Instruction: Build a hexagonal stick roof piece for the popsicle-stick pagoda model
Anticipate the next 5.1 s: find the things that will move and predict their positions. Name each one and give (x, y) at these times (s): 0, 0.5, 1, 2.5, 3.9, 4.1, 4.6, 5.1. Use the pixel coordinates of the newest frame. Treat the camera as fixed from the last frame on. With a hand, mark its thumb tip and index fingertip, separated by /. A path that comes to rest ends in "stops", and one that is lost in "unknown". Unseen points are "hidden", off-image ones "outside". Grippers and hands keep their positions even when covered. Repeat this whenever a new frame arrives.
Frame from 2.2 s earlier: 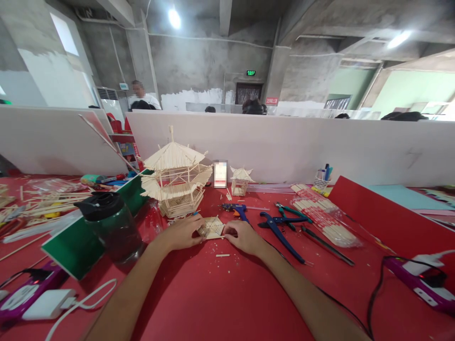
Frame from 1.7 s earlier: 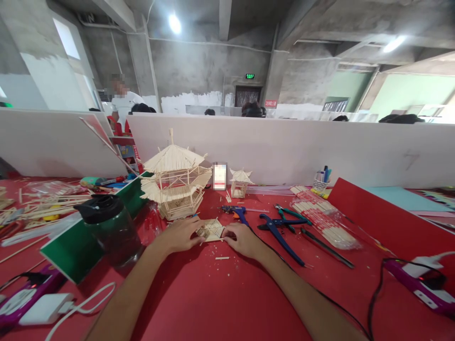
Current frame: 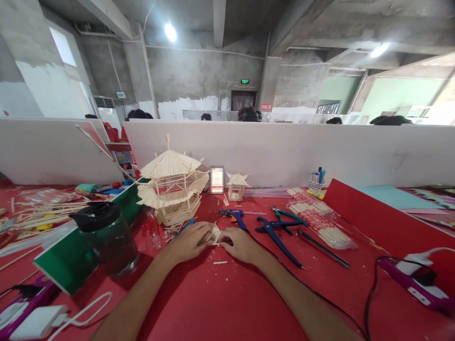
blue marker pen: (187, 225) (188, 224) (191, 214) (223, 223) (232, 231) stops
left hand: (213, 240)/(212, 235) (182, 229)/(182, 228) (187, 222)/(189, 219) (208, 230)/(206, 231) (213, 240)/(212, 241) (216, 242)/(213, 240) (212, 242)/(214, 239) (212, 242)/(213, 239)
right hand: (222, 244)/(219, 245) (223, 240)/(219, 242) (224, 233)/(222, 235) (224, 223)/(224, 222) (222, 234)/(221, 235) (221, 234)/(222, 238) stops

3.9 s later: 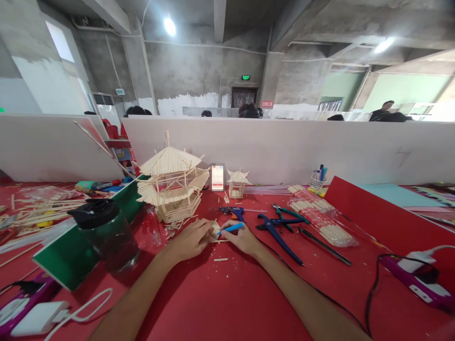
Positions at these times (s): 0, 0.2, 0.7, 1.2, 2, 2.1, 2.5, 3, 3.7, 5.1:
left hand: (213, 237)/(212, 238) (216, 239)/(213, 237) (213, 239)/(214, 236) (212, 239)/(213, 236) (213, 239)/(213, 237) (213, 239)/(213, 237) (212, 238)/(213, 236) (175, 229)/(181, 226) (181, 230)/(184, 229) (216, 228)/(217, 229)
right hand: (222, 231)/(221, 233) (221, 232)/(222, 236) (221, 233)/(222, 237) (221, 233)/(222, 237) (221, 234)/(222, 237) (221, 233)/(221, 237) (222, 229)/(224, 233) (222, 227)/(224, 232) (224, 223)/(228, 223) (222, 224)/(225, 225)

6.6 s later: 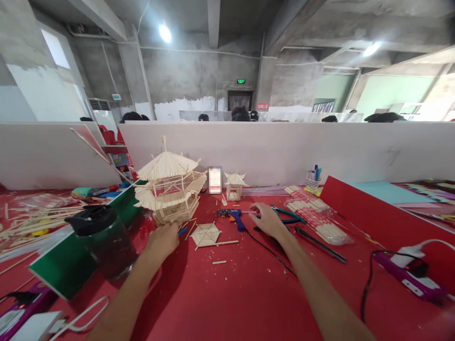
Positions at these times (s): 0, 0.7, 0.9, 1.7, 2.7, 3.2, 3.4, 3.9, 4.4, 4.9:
thin wooden stick: (226, 242) (219, 243) (219, 240) (222, 230) (212, 212) (207, 210) (220, 213) (226, 230) stops
blue marker pen: (182, 231) (169, 242) stops
blue-handled cutters: (286, 224) (286, 224) (286, 224) (286, 224) (245, 209) (237, 222) (231, 235) (227, 242) stops
left hand: (174, 233)/(178, 229) (206, 242)/(210, 244) (209, 242)/(210, 244) (220, 245)/(222, 237) (213, 227)/(212, 216) (210, 224)/(210, 210) (216, 234)/(219, 221) (221, 248)/(227, 238) (215, 250)/(226, 239) (210, 251)/(226, 239)
right hand: (250, 214)/(248, 212) (221, 243)/(222, 244) (226, 238)/(224, 240) (227, 226)/(223, 220) (244, 213)/(238, 206) (233, 226)/(231, 231) (236, 243)/(230, 238) (234, 251)/(231, 249) stops

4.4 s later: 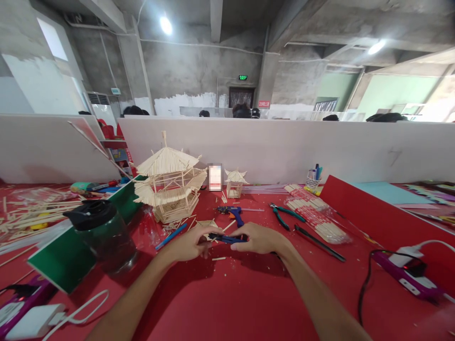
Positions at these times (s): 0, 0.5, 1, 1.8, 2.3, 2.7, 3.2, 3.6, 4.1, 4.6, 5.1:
thin wooden stick: (227, 227) (226, 228) (226, 229) (224, 229) (224, 230) (223, 229) (218, 224) (217, 223) (216, 220) (206, 213) (213, 215)
blue-handled cutters: (227, 239) (227, 238) (226, 240) (224, 239) (223, 240) (223, 240) (216, 235) (215, 234) (218, 232) (257, 218) (272, 222)
left hand: (215, 246)/(226, 236) (210, 248)/(225, 236) (208, 247)/(226, 237) (202, 244)/(224, 234) (200, 246)/(223, 238) (201, 246)/(222, 237) (196, 243)/(219, 233) (195, 245)/(215, 236) (195, 243)/(215, 227) (201, 230)/(210, 222) (213, 233)/(219, 227)
right hand: (233, 248)/(232, 249) (232, 248)/(231, 248) (231, 249)/(230, 249) (226, 247)/(220, 244) (226, 247)/(221, 246) (225, 246)/(228, 247) (219, 240)/(226, 238) (217, 238)/(226, 240) (220, 237)/(229, 235) (257, 223)/(264, 218) (250, 221)/(252, 213)

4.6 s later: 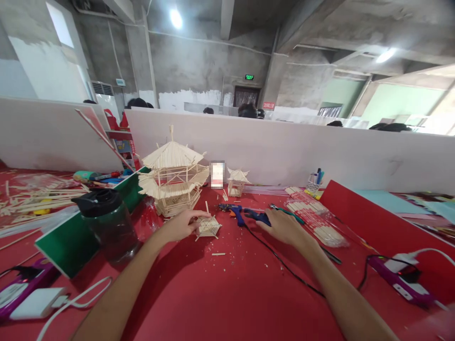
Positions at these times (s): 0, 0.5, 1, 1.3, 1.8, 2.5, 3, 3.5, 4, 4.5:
thin wooden stick: (208, 208) (215, 211) (214, 219) (204, 227) (213, 219) (219, 213) (218, 214) (211, 224) (209, 235) (209, 235)
blue-handled cutters: (257, 217) (272, 222) (271, 228) stops
short wooden stick offcut: hidden hidden (232, 226) (238, 240) (238, 240) (238, 240) (238, 240) hidden hidden hidden
left hand: (203, 225)/(211, 218) (215, 228)/(219, 223) (220, 235)/(221, 227) (217, 222)/(216, 217) (212, 214)/(213, 214) (212, 215)/(211, 215) (210, 214)/(211, 215) (203, 221)/(202, 226) (196, 230)/(200, 233) (196, 233)/(205, 232)
right hand: (257, 221)/(264, 217) (250, 220)/(252, 212) (227, 215)/(227, 219) (229, 225)/(229, 220) (215, 227)/(214, 225) (229, 213)/(227, 213) (227, 215)/(225, 216) (220, 230)/(217, 232) (217, 233)/(215, 235) (217, 234)/(213, 236)

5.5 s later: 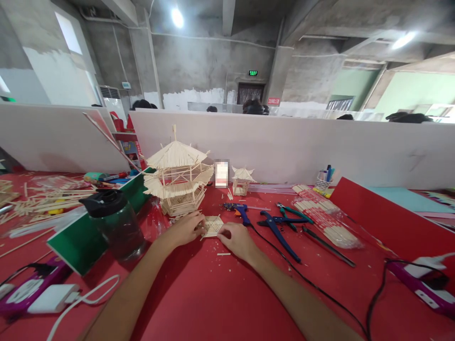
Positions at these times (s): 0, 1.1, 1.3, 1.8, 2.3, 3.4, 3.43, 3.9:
left hand: (204, 228)/(203, 229) (210, 235)/(202, 229) (209, 235)/(203, 230) (205, 232)/(206, 233) (209, 237)/(206, 233) (214, 227)/(215, 232) (215, 226)/(216, 232) (210, 225)/(211, 231)
right hand: (220, 235)/(218, 238) (228, 233)/(222, 234) (223, 235)/(219, 235) (226, 237)/(223, 237) (224, 237)/(222, 238) (225, 230)/(223, 232) (225, 229)/(223, 231) (230, 222)/(229, 221)

